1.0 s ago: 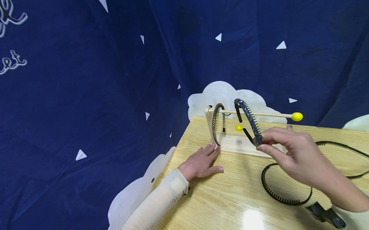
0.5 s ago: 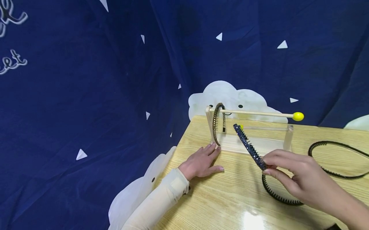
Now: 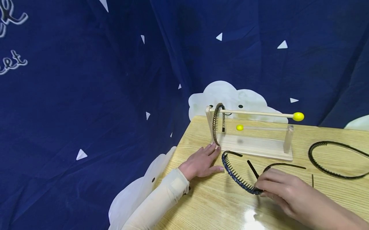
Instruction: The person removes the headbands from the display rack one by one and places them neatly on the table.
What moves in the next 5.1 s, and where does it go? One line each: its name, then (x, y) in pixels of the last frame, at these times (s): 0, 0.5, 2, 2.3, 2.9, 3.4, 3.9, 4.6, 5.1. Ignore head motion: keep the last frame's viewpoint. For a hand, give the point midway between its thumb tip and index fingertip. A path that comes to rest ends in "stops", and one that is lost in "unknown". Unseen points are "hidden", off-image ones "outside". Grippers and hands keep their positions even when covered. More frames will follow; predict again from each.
dark blue toothed headband: (239, 174) (237, 189) (238, 199) stops
right hand: (258, 191) (254, 202) (257, 210) (259, 210) (259, 211) (257, 211) (248, 212) (234, 175) (227, 151)

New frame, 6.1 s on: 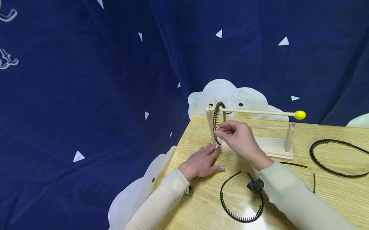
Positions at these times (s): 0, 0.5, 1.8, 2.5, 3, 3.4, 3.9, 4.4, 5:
brown and gold toothed headband: (218, 120) (217, 120) (219, 111) (224, 103) (227, 98) (230, 95) (232, 97) (235, 103) (241, 112)
right hand: (217, 129) (215, 129) (219, 122) (223, 116) (227, 114) (230, 113) (234, 118) (240, 128) (251, 140)

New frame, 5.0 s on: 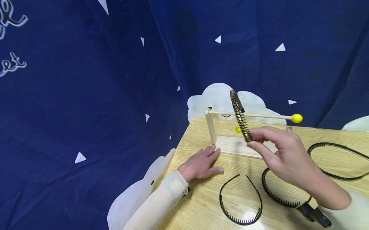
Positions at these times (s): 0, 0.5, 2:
brown and gold toothed headband: (240, 115) (246, 127) hidden
right hand: (249, 141) (259, 153) unknown

